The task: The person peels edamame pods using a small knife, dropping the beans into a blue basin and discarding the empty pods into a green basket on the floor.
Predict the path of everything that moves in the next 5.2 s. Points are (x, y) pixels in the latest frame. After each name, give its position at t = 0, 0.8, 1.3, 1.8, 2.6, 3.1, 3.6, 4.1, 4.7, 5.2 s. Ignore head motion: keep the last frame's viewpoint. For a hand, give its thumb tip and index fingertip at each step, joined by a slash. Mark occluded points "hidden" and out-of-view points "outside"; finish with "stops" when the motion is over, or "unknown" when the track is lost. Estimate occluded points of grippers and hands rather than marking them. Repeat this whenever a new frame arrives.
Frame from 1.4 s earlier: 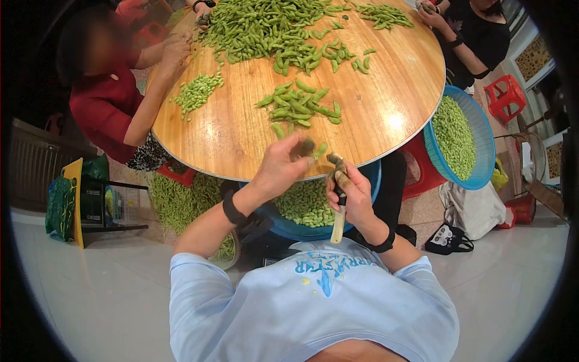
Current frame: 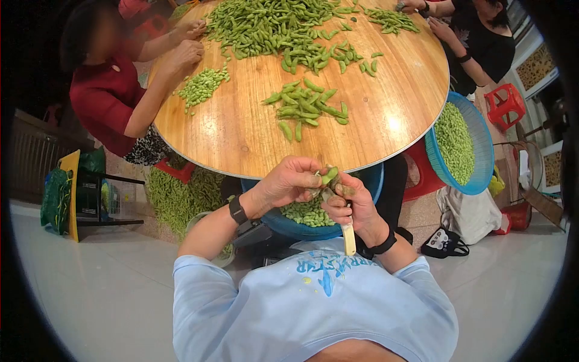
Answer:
small knife with cream handle: (346, 220) (342, 182) (333, 208) (327, 203) (352, 223) (368, 229) (360, 217) (367, 206) (357, 216) (358, 230)
blue basin of shelled beans: (313, 197) (313, 197) (313, 197) (313, 197) (311, 196) (321, 199) (325, 187) (328, 180) (329, 184) (324, 198)
green edamame pod: (329, 176) (327, 173) (321, 203) (262, 207) hidden hidden hidden hidden hidden hidden
left hand: (317, 178)/(324, 174) (316, 183)/(320, 177) (316, 206)/(319, 208) (254, 213)/(258, 207) (276, 231)/(282, 226) (296, 239)/(298, 236) (281, 205)/(277, 201) (268, 170)/(272, 153) (261, 178)/(268, 165) (259, 204)/(263, 199)
right hand: (342, 184)/(326, 175) (329, 184)/(333, 161) (325, 211)/(325, 194) (322, 207)/(326, 198) (330, 234)/(331, 229) (353, 239)/(352, 234) (360, 221)/(354, 211) (366, 213)/(358, 202) (360, 222)/(353, 212) (344, 242)/(342, 235)

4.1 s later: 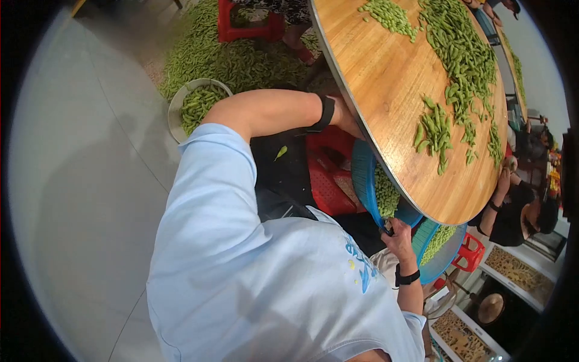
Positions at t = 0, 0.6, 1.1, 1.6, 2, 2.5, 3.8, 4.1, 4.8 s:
small knife with cream handle: (389, 230) (373, 228) (369, 240) (377, 232) (386, 240) (399, 239) (396, 245) (409, 224) (397, 218)
blue basin of shelled beans: (389, 188) (387, 192) (372, 195) (380, 202) stops
green edamame pod: (418, 135) (418, 135) (418, 135) (418, 135) (422, 153) (413, 197) (407, 200) (403, 198) (389, 200)
left hand: (367, 134)/(379, 126) (361, 136)/(378, 135) (332, 151)/(341, 150) (429, 153)/(427, 145) (426, 164)/(427, 155) (415, 206)/(418, 200) (412, 209)/(419, 204) (404, 205)/(406, 201) (385, 201)/(399, 193)
right hand: (382, 233)/(386, 221) (370, 233)/(374, 223) (352, 239)/(356, 233) (374, 234)/(376, 224) (406, 218)/(401, 203) (418, 217)/(417, 196) (415, 217)/(414, 200) (407, 213)/(416, 200) (392, 211)/(407, 204)

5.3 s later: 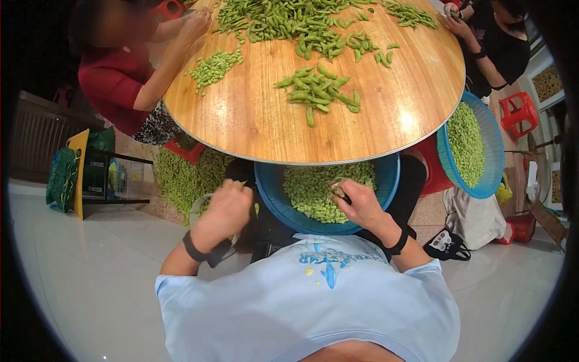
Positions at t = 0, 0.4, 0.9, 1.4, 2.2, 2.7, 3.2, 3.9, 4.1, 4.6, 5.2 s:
small knife with cream handle: (346, 198) (346, 218) (345, 206) (343, 208) (348, 188) (341, 206) (342, 209) (340, 205) (340, 207) (342, 207) (345, 213)
green edamame pod: (310, 116) (310, 114) (331, 164) (328, 169) (327, 177) hidden hidden hidden hidden hidden hidden
green edamame pod: hidden hidden hidden hidden hidden (284, 81) (279, 91) (327, 155) (328, 155) (329, 163) (330, 163)
left hand: (248, 201)/(252, 195) (302, 128)/(313, 118) (330, 167)/(331, 162) (324, 171)/(321, 157) (324, 177)/(320, 166) (269, 131)/(268, 124) (277, 103)/(275, 99) (316, 159)/(320, 154) (317, 160)/(321, 154) (318, 164)/(324, 159) (319, 173)/(323, 163)
right hand: (335, 196)/(339, 188) (336, 191)/(325, 192) (345, 175)/(335, 156) (337, 182)/(328, 160) (333, 185)/(334, 170) (326, 193)/(319, 187) (335, 181)/(322, 168) (338, 171)/(326, 149) (338, 173)/(325, 152) (338, 174)/(325, 158) (340, 172)/(326, 160)

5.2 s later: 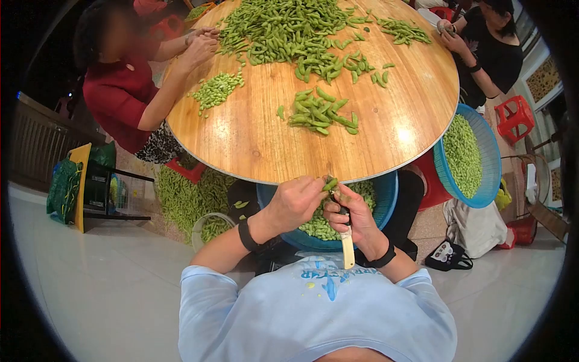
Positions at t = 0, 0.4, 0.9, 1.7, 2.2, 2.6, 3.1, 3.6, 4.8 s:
small knife with cream handle: (346, 231) (342, 232) (345, 196) (337, 217) (347, 216) (348, 215) (353, 218) (351, 215) (345, 234)
green edamame pod: (330, 185) (330, 182) (330, 188) (325, 210) (335, 210) (335, 208) (336, 222) hidden hidden
left hand: (320, 194)/(323, 185) (322, 189)/(323, 183) (322, 193)/(325, 187) (317, 215)/(322, 206) (322, 216)/(332, 207) (322, 217)/(329, 207) (329, 227)/(329, 222) (319, 216)/(327, 206) (280, 123)/(279, 119)
right hand: (340, 192)/(327, 182) (341, 193)/(327, 183) (333, 194)/(339, 176) (332, 216)/(333, 209) (341, 215)/(345, 209) (341, 217)/(345, 211) (346, 224)/(350, 217) (342, 218)/(346, 214) (338, 207)/(326, 199)

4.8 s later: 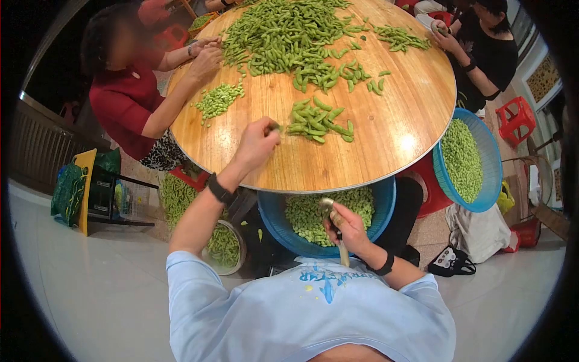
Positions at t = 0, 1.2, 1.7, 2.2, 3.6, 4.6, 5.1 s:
small knife with cream handle: (340, 239) (337, 219) (335, 212) (330, 212) (344, 220) (350, 232) (347, 223)
green edamame pod: (279, 129) (323, 193) (319, 206) (319, 210) hidden hidden hidden
green edamame pod: hidden hidden hidden hidden (337, 175) (334, 189) (335, 189)
left hand: (278, 132)/(276, 128) (318, 188)/(323, 189) (314, 204)/(315, 206) (312, 214)/(312, 216) (331, 181)/(333, 174) (320, 194)/(323, 185) (326, 188)/(329, 187)
right hand: (333, 213)/(322, 206) (330, 202)/(321, 183) (325, 212)/(323, 199) (328, 214)/(330, 204) (345, 189)/(334, 172) (343, 194)/(331, 187) (341, 193)/(334, 181)

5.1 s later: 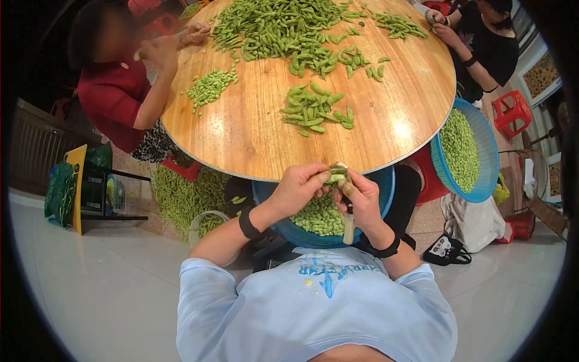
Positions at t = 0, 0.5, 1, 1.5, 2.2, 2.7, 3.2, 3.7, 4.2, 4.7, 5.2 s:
small knife with cream handle: (349, 214) (351, 190) (342, 206) (350, 210) (346, 200) (346, 202) (354, 213) (348, 207) (352, 179) (346, 186) (345, 207)
green edamame pod: hidden hidden hidden hidden (337, 147) (337, 155) (338, 163) (335, 164) (336, 177) (325, 175) (238, 203)
left hand: (326, 177)/(330, 176) (326, 193)/(334, 180) (279, 173)/(280, 173) (308, 132)/(312, 125) (327, 153)/(330, 147) (326, 155)/(330, 149) (328, 169)/(332, 158) (326, 166)/(328, 166) (326, 182)/(331, 176) (323, 180)/(322, 170) (239, 215)/(240, 209)
right hand: (343, 183)/(334, 170) (340, 185)/(348, 165) (333, 208)/(334, 197) (346, 185)/(337, 170) (346, 161)/(334, 145) (346, 166)/(336, 154) (351, 169)/(338, 157) (343, 173)/(335, 160) (346, 175)/(348, 164) (330, 187)/(334, 177) (334, 210)/(337, 204)

